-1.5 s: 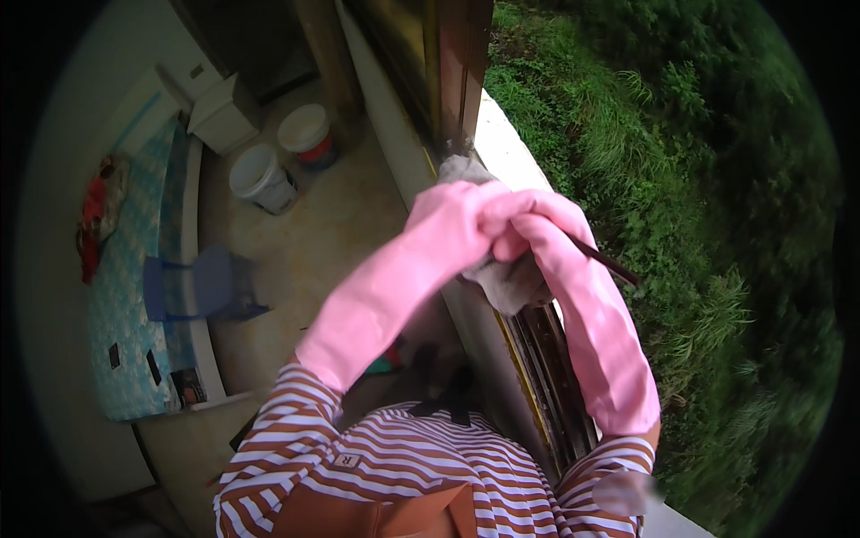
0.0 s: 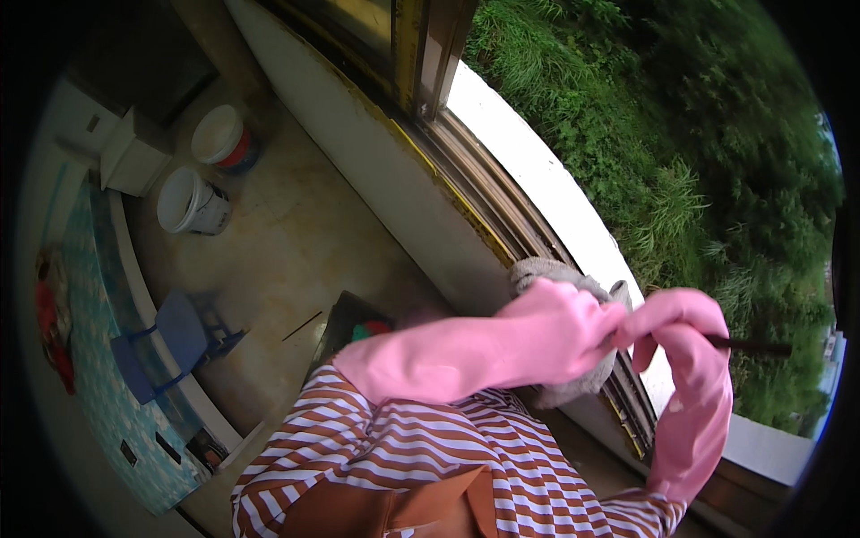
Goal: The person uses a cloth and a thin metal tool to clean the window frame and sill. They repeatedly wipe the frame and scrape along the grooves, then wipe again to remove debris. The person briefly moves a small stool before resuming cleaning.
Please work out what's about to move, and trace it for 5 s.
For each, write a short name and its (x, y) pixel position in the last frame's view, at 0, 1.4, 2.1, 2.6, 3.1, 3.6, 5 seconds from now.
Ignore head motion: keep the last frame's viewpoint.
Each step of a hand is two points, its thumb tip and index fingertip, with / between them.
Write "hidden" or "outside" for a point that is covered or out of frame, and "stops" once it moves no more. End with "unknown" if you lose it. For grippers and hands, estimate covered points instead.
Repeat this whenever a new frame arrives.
grey cleaning cloth: (564, 289) (638, 300) (543, 251) (606, 418) (649, 315) (509, 189) (614, 302)
thin dark chopstick-like tool: (719, 342) (715, 434) (684, 299) (694, 420) (747, 382) (687, 200) (795, 393)
left hand: (608, 341)/(606, 320) (654, 276)/(633, 269) (528, 229)/(550, 198) (631, 396)/(631, 392) (667, 286)/(670, 282) (484, 136)/(483, 131) (654, 245)/(646, 249)
right hand: (668, 331)/(644, 337) (728, 463)/(742, 443) (639, 267)/(604, 239) (668, 405)/(652, 406) (766, 340)/(738, 307) (681, 139)/(616, 121) (806, 343)/(781, 313)

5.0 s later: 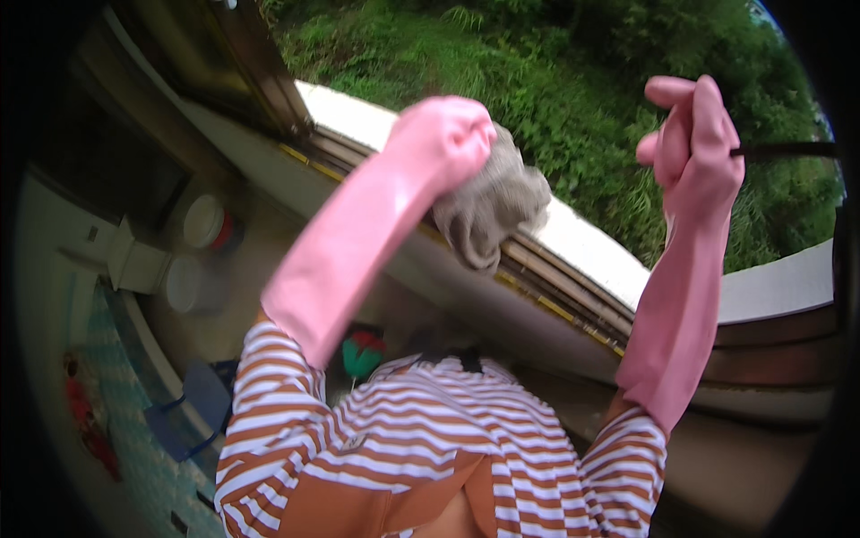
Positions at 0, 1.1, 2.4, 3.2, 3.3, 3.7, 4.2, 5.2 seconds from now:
grey cleaning cloth: (490, 199) (619, 304) (607, 248) (611, 245) (597, 240) stops
thin dark chopstick-like tool: (752, 151) (744, 401) (563, 307) (582, 265) (556, 256) (565, 269) (574, 269) (595, 279)
left hand: (490, 130)/(495, 141) (658, 263)/(654, 269) (518, 298)/(582, 303) (567, 241)/(572, 261) (560, 233)/(561, 256) (560, 249)/(572, 271) (561, 249)/(576, 271) (585, 258)/(595, 275)

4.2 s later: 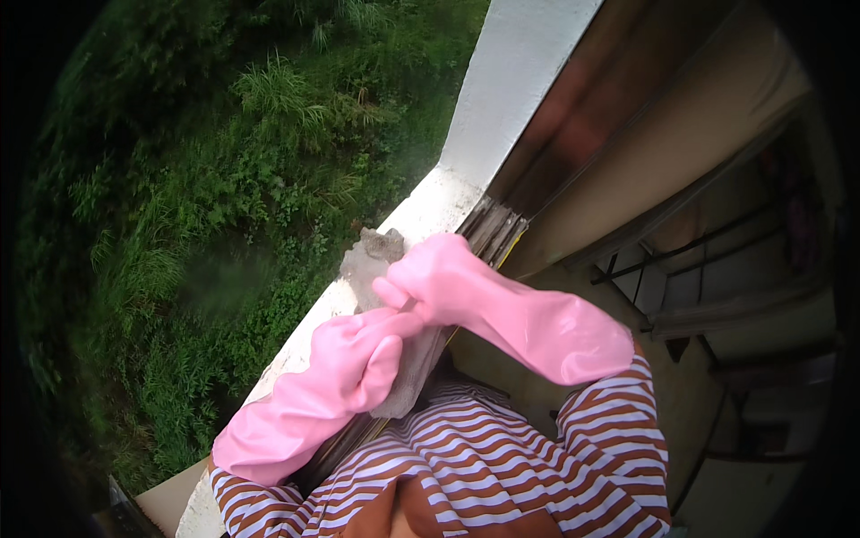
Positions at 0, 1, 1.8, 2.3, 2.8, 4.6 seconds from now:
grey cleaning cloth: (371, 269) (371, 274) (430, 340) (438, 334) (432, 336) (397, 329)
thin dark chopstick-like tool: (407, 307) (423, 287) (445, 244) (444, 245) (421, 267) (629, 256)
left hand: (394, 343)/(419, 325) (411, 323)/(430, 307) (452, 251)/(451, 268) (468, 244)/(453, 261) (453, 261)/(437, 274) (395, 342)/(403, 286)
right hand: (395, 303)/(402, 295) (409, 288)/(418, 278) (397, 240)/(434, 243) (398, 236)/(434, 240) (385, 247)/(409, 254) (656, 223)/(613, 219)

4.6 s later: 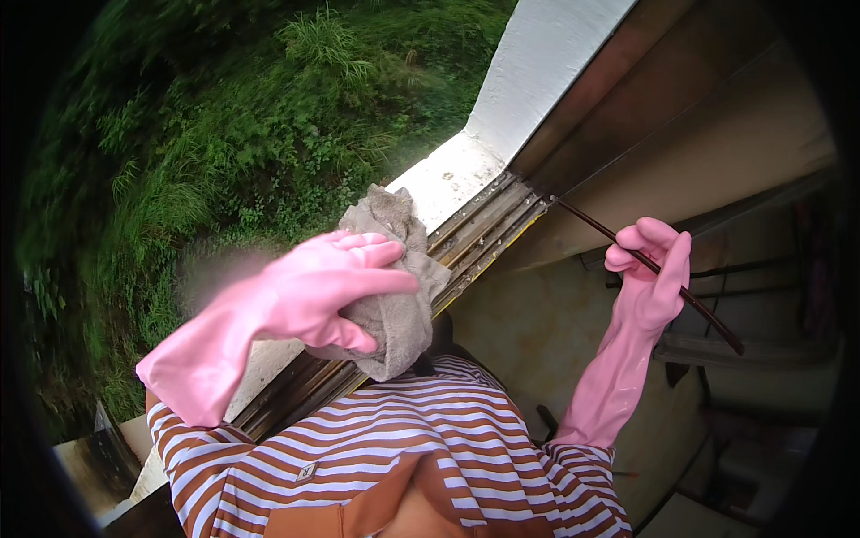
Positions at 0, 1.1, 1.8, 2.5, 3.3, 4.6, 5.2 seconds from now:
grey cleaning cloth: (394, 289) (447, 160) (464, 161) (510, 168) (468, 205) (534, 192) (457, 199)
thin dark chopstick-like tool: (650, 265) (650, 238) (652, 286) (658, 291) (562, 313) (375, 199) (337, 370)
left hand: (388, 301)/(409, 246) (443, 184)/(432, 154) (460, 186)/(480, 151) (488, 183)/(491, 149) (470, 229)/(486, 142) (503, 200)/(468, 231) (420, 288)/(403, 302)
right hand: (685, 237)/(641, 222) (687, 216)/(648, 203) (699, 270)/(656, 242) (699, 279)/(660, 255) (546, 287)/(531, 257) (430, 178)/(438, 162) (375, 248)/(363, 219)

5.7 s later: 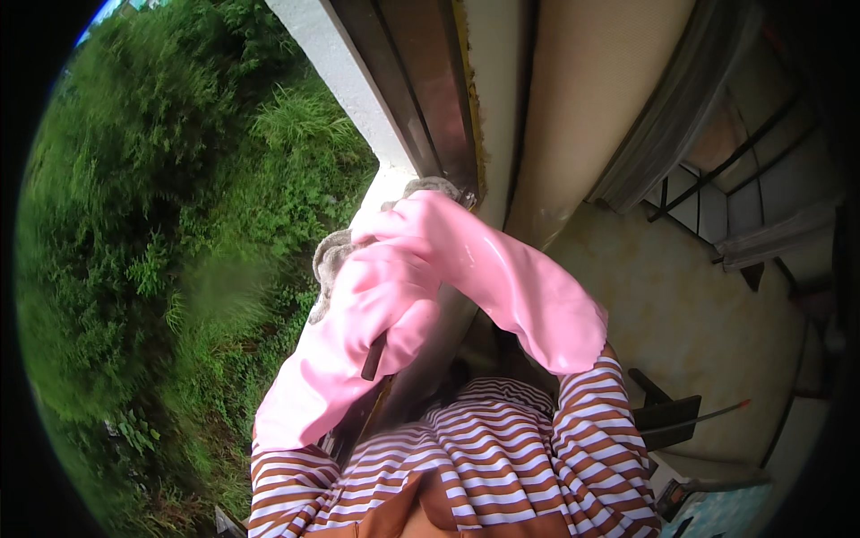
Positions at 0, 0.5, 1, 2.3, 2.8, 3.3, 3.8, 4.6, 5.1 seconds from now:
grey cleaning cloth: (339, 253) (384, 226) (369, 259) (326, 246) (387, 298) (373, 338) (364, 274) (359, 307) (339, 347)
thin dark chopstick-like tool: (376, 350) (378, 387) (402, 434) (320, 351) (313, 300) (314, 306) (418, 162) (427, 207) (393, 253)
left hand: (427, 331)/(434, 321) (436, 340)/(414, 351) (444, 382)/(434, 395) (376, 277)/(376, 308) (356, 246)/(376, 275) (373, 251)/(374, 275) (388, 298)/(341, 198) (351, 316)/(343, 290) (321, 332)/(315, 313)
right hand: (371, 215)/(358, 196) (364, 245)/(352, 228) (343, 308)/(331, 287) (334, 265)/(325, 248) (347, 208)/(338, 193) (345, 237)/(332, 220) (366, 172)/(352, 170) (407, 120)/(368, 142) (367, 223)/(334, 245)

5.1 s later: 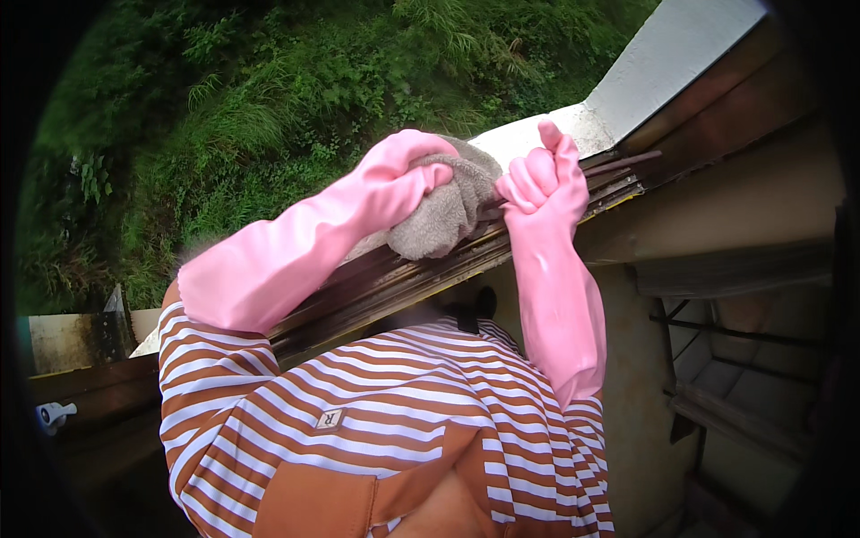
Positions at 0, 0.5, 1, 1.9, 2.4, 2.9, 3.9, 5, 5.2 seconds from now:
grey cleaning cloth: (446, 202) (383, 114) (337, 263) (368, 312) (368, 312) hidden hidden hidden hidden
thin dark chopstick-like tool: (578, 175) (635, 94) (622, 106) (480, 408) (469, 409) (493, 362) (409, 447) (445, 393) (445, 424)
thin dark chopstick-like stick: hidden hidden hidden (430, 427) (430, 427) (430, 427) hidden (443, 405) (427, 434)
dark wooden bench stool: (679, 446) (679, 446) (679, 446) (679, 446) (679, 446) (679, 446) (438, 482) (437, 485) (423, 503)
green and red broom with metal handle: (693, 449) (693, 449) (693, 449) (693, 449) (693, 449) (693, 449) (434, 478) (432, 489) (409, 504)
left hand: (450, 175)/(449, 155) (357, 42)/(365, 37) (280, 242)/(279, 221) (432, 433)/(431, 423) (471, 419)/(471, 419) (465, 433)/(462, 434) (449, 496)/(458, 491) (445, 505)/(449, 507) (422, 487)/(421, 481)
right hand: (575, 137)/(543, 125) (703, 52)/outside (645, 48)/(600, 18) (471, 409)/(456, 402) (487, 398)/(485, 398) (497, 378)/(499, 374) (425, 454)/(416, 452) (462, 399)/(465, 398) (458, 427)/(462, 431)

